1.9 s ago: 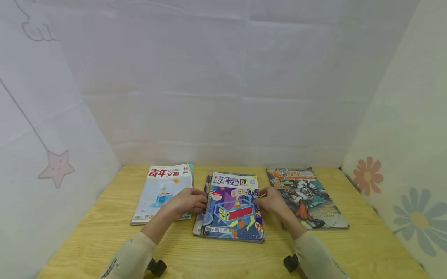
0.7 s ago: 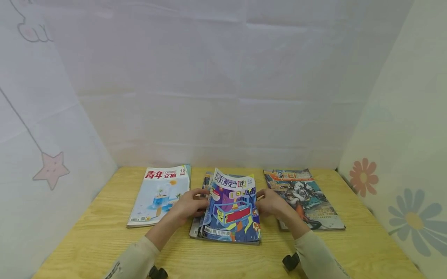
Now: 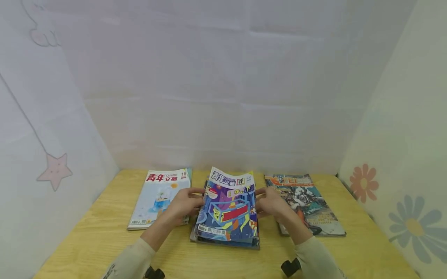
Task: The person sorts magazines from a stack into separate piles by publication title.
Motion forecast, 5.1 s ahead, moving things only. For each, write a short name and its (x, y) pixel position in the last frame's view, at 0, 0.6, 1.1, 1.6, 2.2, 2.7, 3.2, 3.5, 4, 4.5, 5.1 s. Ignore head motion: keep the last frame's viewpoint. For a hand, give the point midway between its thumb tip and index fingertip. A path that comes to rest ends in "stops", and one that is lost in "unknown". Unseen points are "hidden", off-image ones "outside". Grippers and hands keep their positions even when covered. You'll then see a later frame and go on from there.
purple illustrated magazine: (228, 205) (201, 192) (172, 188) (155, 190) (157, 193) stops
left hand: (199, 196) (177, 190) (152, 185) (135, 190) (130, 190) (151, 187) (182, 196) (189, 199) (195, 198) (196, 201) (203, 209)
right hand: (249, 200) (230, 190) (204, 187) (185, 188) (186, 189) (199, 190) (217, 195) (228, 199) (248, 205) (249, 209) (251, 209)

